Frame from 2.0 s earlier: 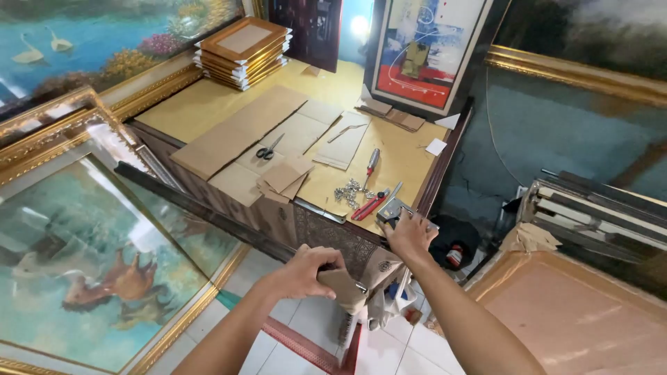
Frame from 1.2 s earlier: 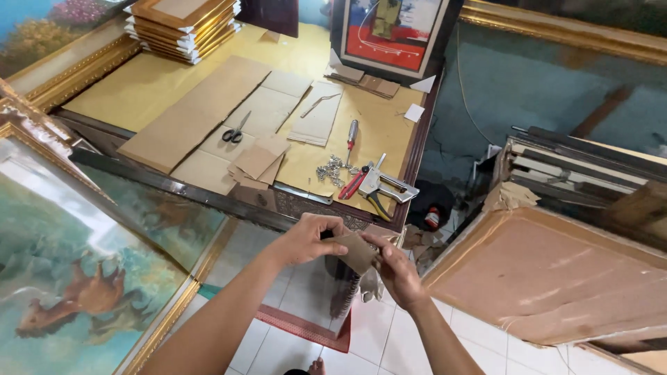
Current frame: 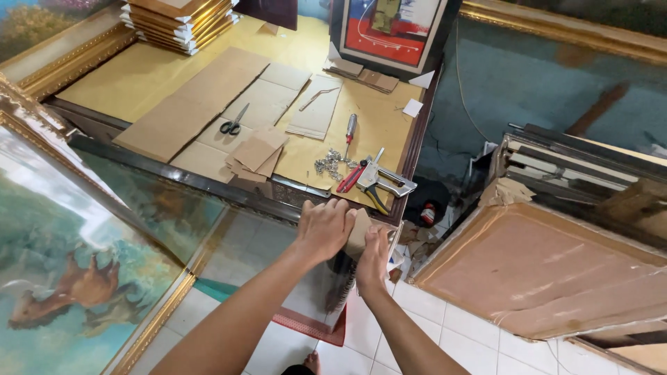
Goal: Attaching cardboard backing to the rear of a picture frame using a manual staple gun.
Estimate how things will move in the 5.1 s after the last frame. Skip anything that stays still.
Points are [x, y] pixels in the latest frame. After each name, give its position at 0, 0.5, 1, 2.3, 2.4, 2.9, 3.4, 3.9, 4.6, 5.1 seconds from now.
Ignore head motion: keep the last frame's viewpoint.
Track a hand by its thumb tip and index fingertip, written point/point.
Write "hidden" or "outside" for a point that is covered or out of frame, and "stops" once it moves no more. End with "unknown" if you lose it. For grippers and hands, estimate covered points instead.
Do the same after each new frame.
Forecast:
metal staple gun: [381, 180] [381, 180] [381, 180] [390, 211] [375, 254] [348, 337] [356, 328] [343, 267] [370, 174] [365, 145]
large dark picture frame: [235, 248] [229, 254] [232, 261] [221, 289] [215, 295] [202, 314] [201, 306] [210, 294] [236, 218] [236, 218]
folded cardboard corner piece: [360, 232] [362, 246] [365, 264] [375, 336] [371, 352] outside [349, 363] [366, 344] [366, 214] [366, 214]
left hand: [356, 215]/[343, 217] [349, 219]/[343, 225] [376, 281]/[363, 245] [354, 323]/[352, 322] [348, 343]/[344, 340] [332, 373]/[328, 366] [326, 366]/[321, 353] [340, 335]/[333, 326] [367, 157]/[355, 180] [358, 160]/[351, 163]
right hand: [371, 223]/[381, 223] [345, 267]/[353, 231] [355, 269]/[357, 238] [397, 242]/[384, 236] [389, 268]/[378, 262] [338, 332]/[339, 327] [360, 332]/[348, 331] [350, 272]/[344, 269] [365, 196]/[368, 169] [357, 174]/[359, 151]

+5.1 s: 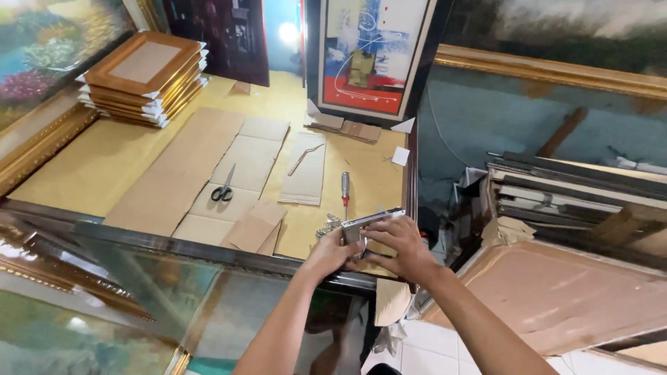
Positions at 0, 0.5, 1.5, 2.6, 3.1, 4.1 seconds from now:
metal staple gun: [369, 228] [364, 225] [348, 230] [344, 224] [342, 233] [343, 233]
left hand: [363, 243]/[354, 244] [352, 238]/[350, 226] [343, 242]/[341, 231] [341, 235]/[336, 225] [348, 238]/[341, 228] [349, 237]/[342, 229]
right hand: [364, 257]/[362, 233] [389, 206]/[392, 214] [403, 180]/[399, 187] [368, 256]/[369, 255] [358, 227]/[354, 220] [360, 228]/[357, 221]

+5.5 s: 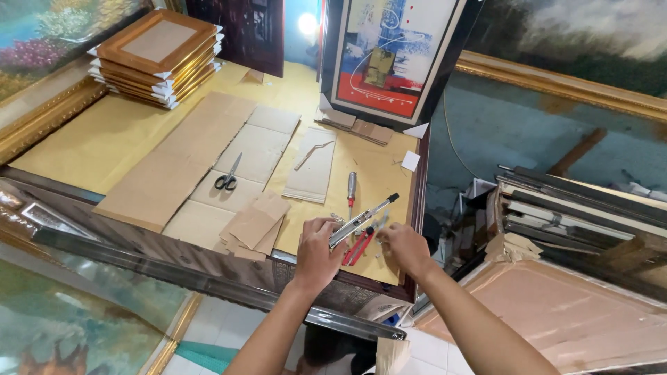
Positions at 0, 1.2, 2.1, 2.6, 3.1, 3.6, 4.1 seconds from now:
metal staple gun: [351, 228] [351, 238] [350, 238] [350, 239] [353, 242] [354, 241] [357, 236]
left hand: [347, 240]/[342, 231] [356, 243]/[350, 234] [356, 242]/[350, 234] [357, 245]/[350, 236] stops
right hand: [384, 245]/[380, 240] [368, 235]/[371, 229] [365, 240]/[368, 234] [367, 241]/[372, 235] [370, 241]/[371, 236] [368, 245]/[366, 239] [408, 201]/[396, 189]

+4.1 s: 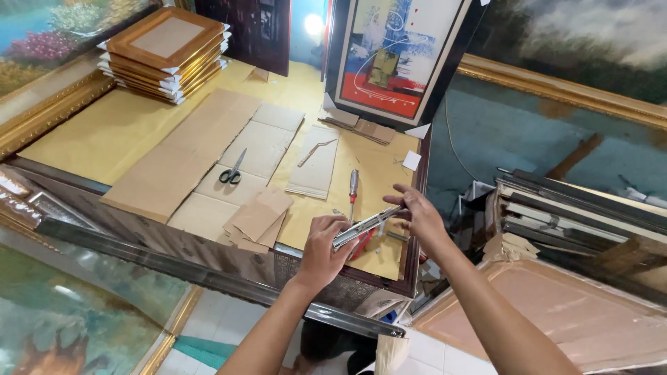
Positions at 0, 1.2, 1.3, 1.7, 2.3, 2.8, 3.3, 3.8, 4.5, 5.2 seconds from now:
metal staple gun: [357, 230] [371, 239] [371, 239] [347, 224] [424, 295] [410, 314] [413, 353] [409, 339] outside outside
large dark picture frame: [229, 318] [229, 318] [229, 318] [229, 318] [217, 311] [252, 344] outside outside outside outside
folded cardboard corner piece: [392, 353] [392, 353] [392, 353] [392, 353] [392, 353] [387, 333] [389, 374] outside outside outside
left hand: [359, 241]/[352, 231] [367, 247]/[364, 238] [367, 246]/[362, 236] [345, 227]/[343, 224] [343, 305]/[338, 292] [385, 358]/[366, 306] [379, 353]/[356, 357] [388, 347]/[384, 347] outside outside
right hand: [408, 197]/[396, 186] [409, 230]/[389, 225] [409, 229]/[390, 223] [351, 270]/[346, 230] [406, 315]/[405, 291] [388, 341]/[398, 309] [404, 373]/[417, 342] [394, 352]/[401, 348] outside outside

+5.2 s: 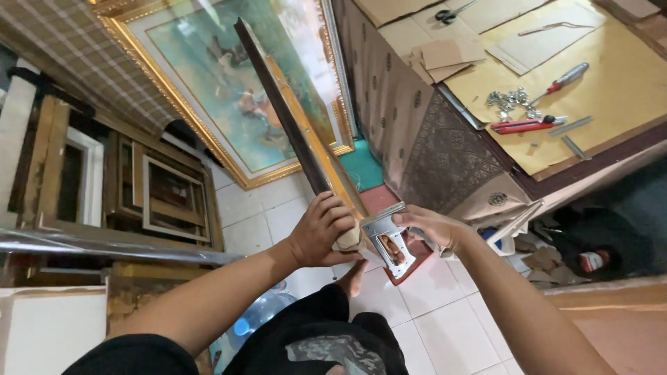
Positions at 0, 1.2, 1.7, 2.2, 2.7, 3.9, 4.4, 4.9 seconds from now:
metal staple gun: [388, 240] [366, 220] [348, 214] [418, 186] [532, 177] [536, 92] [495, 77] [466, 43]
large dark picture frame: [307, 146] [294, 156] [297, 153] [320, 132] [372, 131] [394, 130] stops
folded cardboard corner piece: [349, 239] [318, 242] [320, 241] [370, 216] [477, 171] [478, 147] stops
folded cardboard corner piece: [451, 52] [451, 52] [451, 52] [451, 52] [451, 52] [465, 55] [476, 46] outside
left hand: [366, 259]/[357, 224] [345, 266]/[314, 228] [346, 266]/[315, 228] [385, 249]/[370, 199] [471, 187]/[476, 152] [444, 51]/[452, 32] [447, 29]/[448, 25] outside
right hand: [394, 218]/[395, 218] [374, 223]/[378, 221] [340, 221]/[345, 214] [405, 196]/[407, 189] [503, 174]/[514, 169] [496, 62]/[534, 52] [437, 29]/[481, 25] [415, 18]/[441, 11]

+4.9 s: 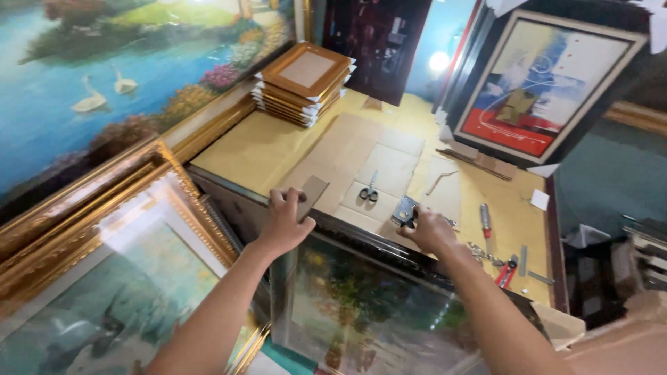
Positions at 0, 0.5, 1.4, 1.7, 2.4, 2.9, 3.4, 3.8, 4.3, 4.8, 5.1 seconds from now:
metal staple gun: [412, 214] [408, 222] [408, 222] [408, 222] [408, 222] [408, 222] [408, 222] [398, 223] [347, 187] [264, 267] [253, 266]
large dark picture frame: [380, 312] [380, 312] [387, 313] [387, 318] [381, 325] [384, 332] [386, 334] [383, 334] [347, 311] [305, 339] [298, 343]
folded cardboard corner piece: [310, 195] [268, 233] [254, 199] [244, 205] [224, 209] [230, 217] [251, 223] [259, 224] [245, 239] [223, 269] [218, 275]
left hand: [309, 222]/[303, 203] [254, 261]/[262, 239] [254, 214]/[259, 195] [243, 222]/[251, 203] [231, 227]/[237, 210] [231, 237]/[238, 204] [245, 236]/[256, 213] [245, 233]/[259, 212] [233, 245]/[245, 225] [219, 271]/[221, 255] [207, 273]/[216, 260]
right hand: [402, 232]/[414, 216] [320, 204]/[327, 200] [260, 203]/[272, 199] [254, 212]/[262, 204] [231, 226]/[235, 202] [236, 232]/[244, 204] [251, 221]/[259, 201] [376, 241]/[391, 220] [338, 186]/[336, 187] [261, 242]/[265, 249] [242, 249]/[250, 256]

